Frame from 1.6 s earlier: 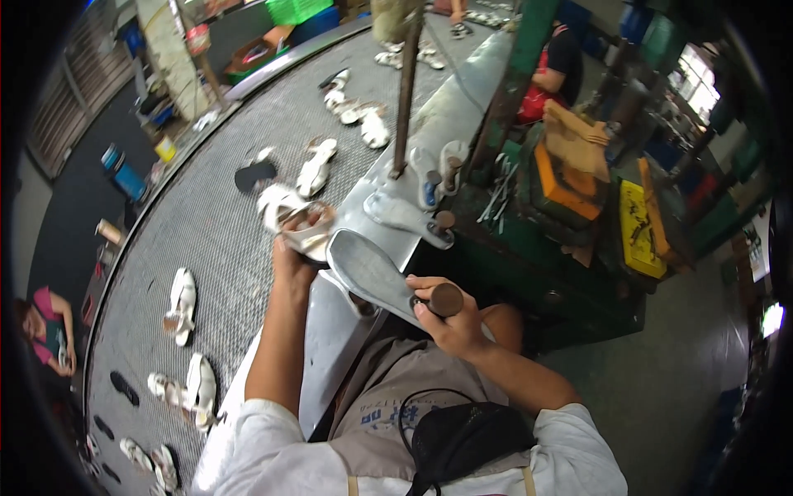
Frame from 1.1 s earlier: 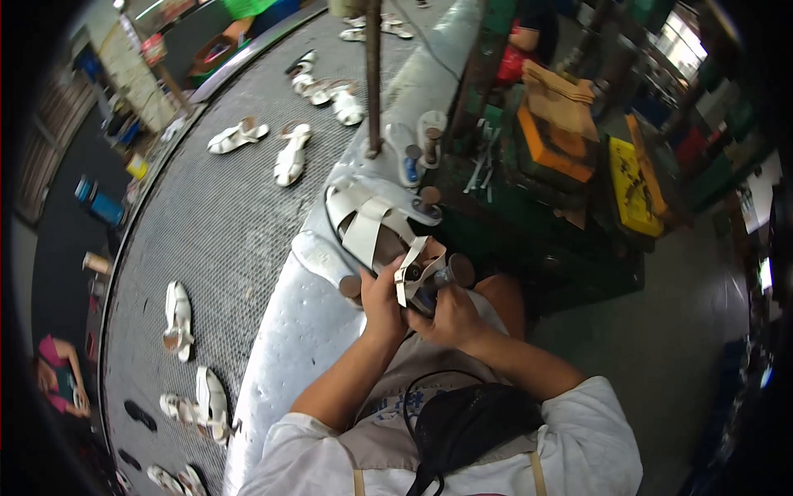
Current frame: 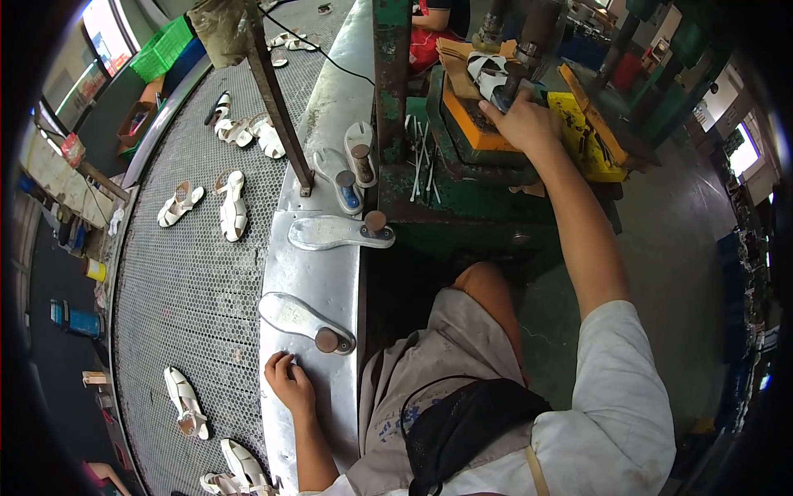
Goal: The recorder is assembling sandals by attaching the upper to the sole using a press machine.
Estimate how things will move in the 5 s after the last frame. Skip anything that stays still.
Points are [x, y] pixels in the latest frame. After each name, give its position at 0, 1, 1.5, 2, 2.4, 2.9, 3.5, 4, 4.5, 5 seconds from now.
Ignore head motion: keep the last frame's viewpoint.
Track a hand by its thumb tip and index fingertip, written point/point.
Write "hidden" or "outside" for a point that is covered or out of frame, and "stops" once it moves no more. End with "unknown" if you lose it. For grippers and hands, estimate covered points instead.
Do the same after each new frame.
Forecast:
white strappy sandal: [489, 77] [506, 67] [497, 66] [515, 62] [532, 59] [497, 70] [510, 106] [238, 258] [179, 235] [179, 235]
white strappy sandal: [186, 402] [204, 380] [248, 391] [212, 394] [262, 336] [366, 395] [354, 449] [265, 358] [342, 321] [295, 332]
metal shoe last with peg: [506, 92] [528, 80] [518, 72] [532, 68] [553, 67] [517, 79] [545, 159] [385, 353] [422, 361] [411, 372]
left hand: [291, 367]/[290, 357] [194, 364]/[181, 356] [252, 401]/[233, 393] [202, 373]/[211, 360] [250, 347]/[263, 313] [364, 432]/[374, 363] [375, 454]/[381, 412] [257, 362]/[254, 329] [359, 335]/[363, 312] [292, 354]/[300, 306]
right hand: [490, 111]/[526, 107] [518, 96]/[536, 89] [504, 78]/[521, 88] [521, 71]/[543, 76] [532, 69]/[555, 75] [507, 80]/[519, 87] [545, 136]/[526, 125] [424, 374]/[428, 370] [414, 367]/[427, 363] [441, 362]/[452, 361]

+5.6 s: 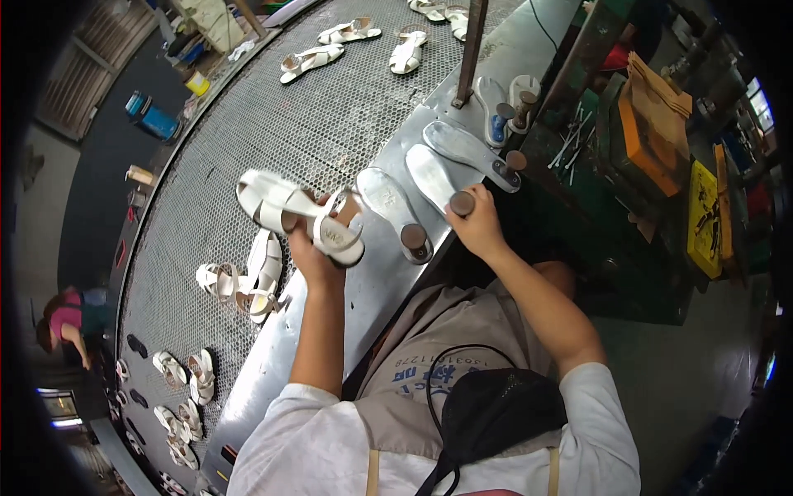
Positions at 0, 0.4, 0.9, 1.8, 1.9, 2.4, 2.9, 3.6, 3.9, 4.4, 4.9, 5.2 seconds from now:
white strappy sandal: [301, 216] [320, 246] [309, 171] [464, 208] [464, 219] [484, 246] [644, 96] [638, 86] [648, 86] stops
white strappy sandal: [263, 273] [263, 273] [263, 273] [263, 273] [263, 273] [263, 273] [263, 273] [263, 273] [263, 273] [263, 273] [296, 230] [303, 242]
metal shoe last with peg: [436, 184] [417, 169] stops
metal shoe last with peg: [394, 213] [395, 198] [449, 240] [547, 278] [527, 269] [552, 271] [653, 119] [644, 104] [653, 102] [662, 107] [662, 101] [666, 96]
left hand: [293, 216]/[305, 196] [316, 242]/[328, 228] [321, 180]/[331, 167] [461, 240]/[472, 209] [479, 263]/[486, 215] [396, 196]/[419, 179] [399, 261]/[403, 245] [398, 247]/[403, 235] [381, 242]/[386, 228] [250, 247]/[229, 228] [282, 249]/[283, 231] [284, 257]/[277, 251]
right hand: [455, 213]/[463, 200] [399, 238]/[406, 218] [452, 276]/[446, 263] [482, 301]/[520, 266] [462, 306]/[491, 249] [501, 315]/[512, 259] [633, 121]/[668, 142] [630, 119]/[663, 141] [641, 183]/[658, 192] [660, 108]/[671, 112] [655, 94]/[663, 108] [654, 95]/[668, 110]

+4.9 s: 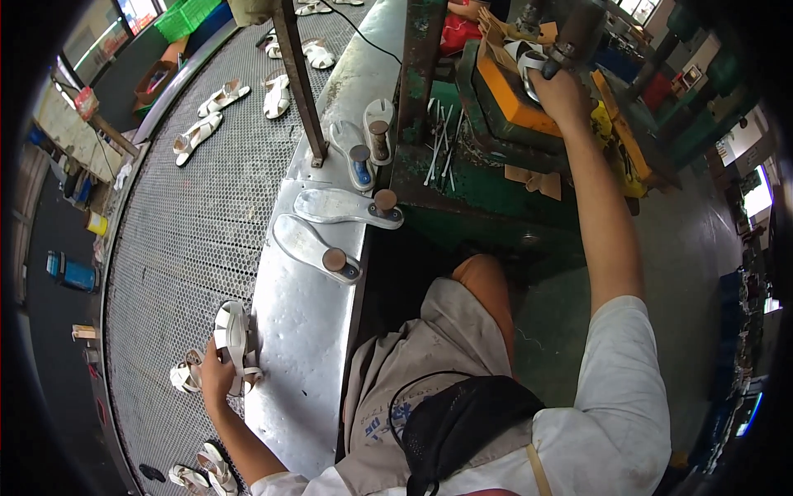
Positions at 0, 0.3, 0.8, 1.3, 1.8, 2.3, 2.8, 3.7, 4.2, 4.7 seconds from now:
white strappy sandal: [527, 64] [529, 62] [548, 68] [168, 253] stops
white strappy sandal: [234, 345] [243, 354] [255, 319] [233, 319] [320, 301] [535, 93] [518, 71] [533, 76] [545, 64] [542, 66]
white strappy sandal: [187, 373] [187, 373] [187, 373] [187, 373] [187, 373] [187, 373] [187, 373] [187, 373] [187, 373] [202, 355]
metal shoe last with peg: [540, 74] [544, 67] [567, 80] [325, 344] [386, 314] [553, 117] [532, 85] [544, 93] [564, 64] [561, 62]
left hand: [232, 361]/[227, 343] [237, 369]/[228, 365] [261, 311]/[279, 291] [233, 302]/[242, 289] [342, 294]/[364, 279] [437, 368]/[450, 347] [420, 355]/[427, 343] [222, 348]/[199, 338] [196, 331]/[187, 332] [233, 303]/[232, 308]
right hand: [531, 70]/[545, 79] [531, 71]/[552, 78] [559, 76]/[571, 84] [377, 356]/[380, 354] [369, 335]/[384, 305] [532, 119]/[555, 132] [510, 94]/[535, 106] [555, 175]/[593, 178] [545, 65]/[560, 66] [543, 65]/[556, 62]

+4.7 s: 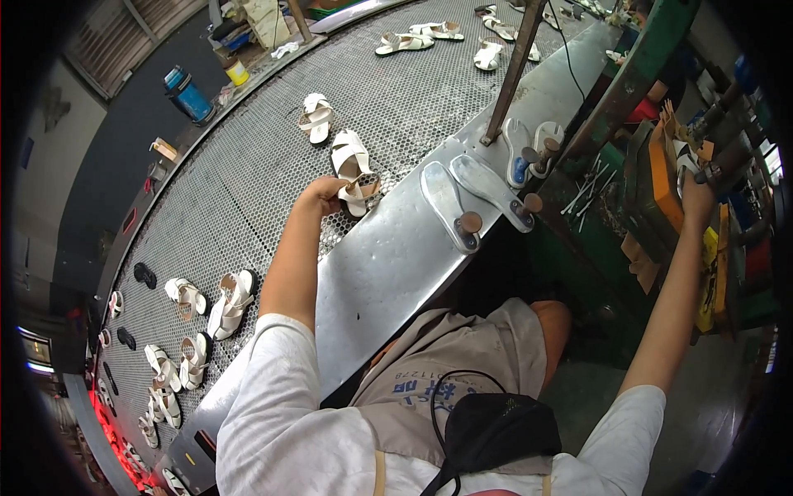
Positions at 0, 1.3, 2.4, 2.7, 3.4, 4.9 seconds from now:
white strappy sandal: [689, 167] [357, 81] stops
white strappy sandal: [354, 171] [323, 243] [506, 240] [574, 254] [694, 176] [689, 151]
metal shoe last with peg: [700, 176] [451, 213] [533, 289] [589, 316] [693, 198] [698, 165]
left hand: [349, 183]/[345, 185] [330, 237]/[343, 228] [502, 270]/[509, 251] [560, 312]/[561, 275] [398, 252]/[409, 236] [354, 224]/[344, 217]
right hand: [688, 170]/[697, 175] [462, 229]/[468, 223] [489, 312]/[513, 284] [528, 334]/[564, 296] [680, 196]/[688, 218] [693, 178]/[698, 177]

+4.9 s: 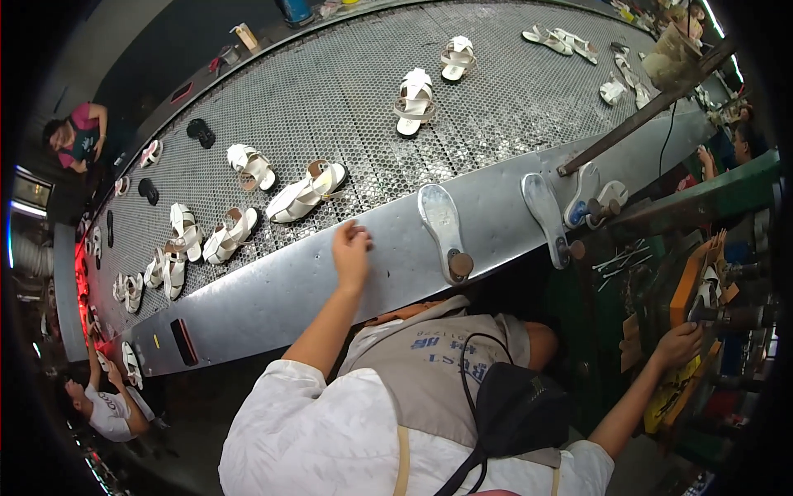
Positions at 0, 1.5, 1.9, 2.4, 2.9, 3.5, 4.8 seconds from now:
white strappy sandal: [706, 295] [700, 292] [640, 293] [569, 196] [478, 114] stops
white strappy sandal: [306, 190] [311, 173] [479, 244] [449, 159] [540, 288] [502, 329] [695, 305]
metal shoe last with peg: [706, 312] [698, 309] [619, 322] [479, 315] [543, 355] [533, 382] [684, 326]
left hand: [361, 233]/[354, 221] [312, 196]/[315, 183] [472, 270]/[484, 257] [454, 190]/[449, 177] [513, 352]/[513, 312] [508, 271]/[512, 239] [350, 233]/[355, 224]
right hand: [695, 323]/[701, 322] [698, 300]/[696, 314] [627, 324]/[633, 322] [488, 353]/[493, 345] [530, 344]/[538, 348] [531, 371]/[543, 375] [674, 319]/[689, 341]

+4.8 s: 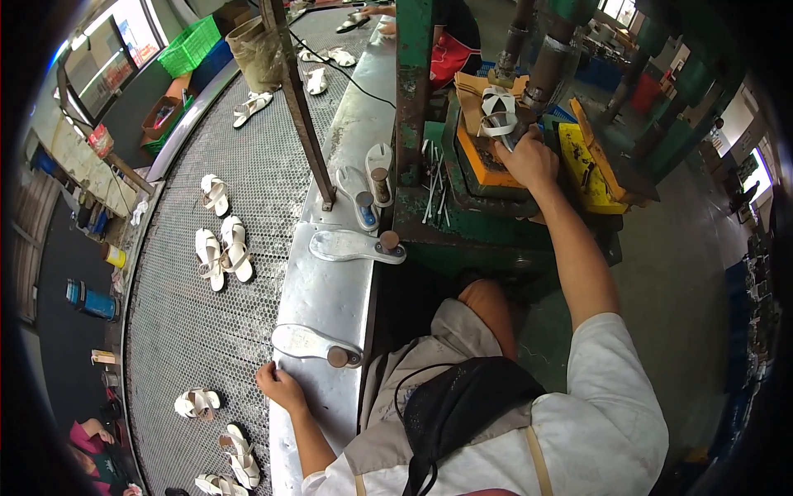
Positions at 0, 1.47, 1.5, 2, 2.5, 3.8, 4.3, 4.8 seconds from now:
white strappy sandal: [498, 114] [508, 94] [508, 94] [513, 100] [513, 98] [227, 301] stops
white strappy sandal: [197, 403] [241, 349] [243, 343] [272, 308] [226, 303] [261, 375] [309, 351] [351, 333]
metal shoe last with peg: [316, 345] [316, 345] [316, 345] [316, 345] [316, 345] [328, 378] [342, 381] [407, 352]
metal shoe last with peg: [513, 134] [530, 103] [530, 103] [534, 108] [532, 106] [333, 299] stops
left hand: [276, 372]/[273, 365] [228, 357]/[232, 353] [232, 354]/[236, 348] [272, 334]/[277, 288] [233, 297]/[229, 277] [255, 371]/[261, 364] [330, 336]/[342, 328] [378, 336]/[386, 318]
right hand: [499, 144]/[537, 131] [535, 121]/[544, 117] [537, 122]/[547, 119] [533, 117]/[544, 112] [526, 105]/[537, 113] [354, 356]/[352, 348] [352, 368]/[353, 355] [408, 384]/[400, 343]

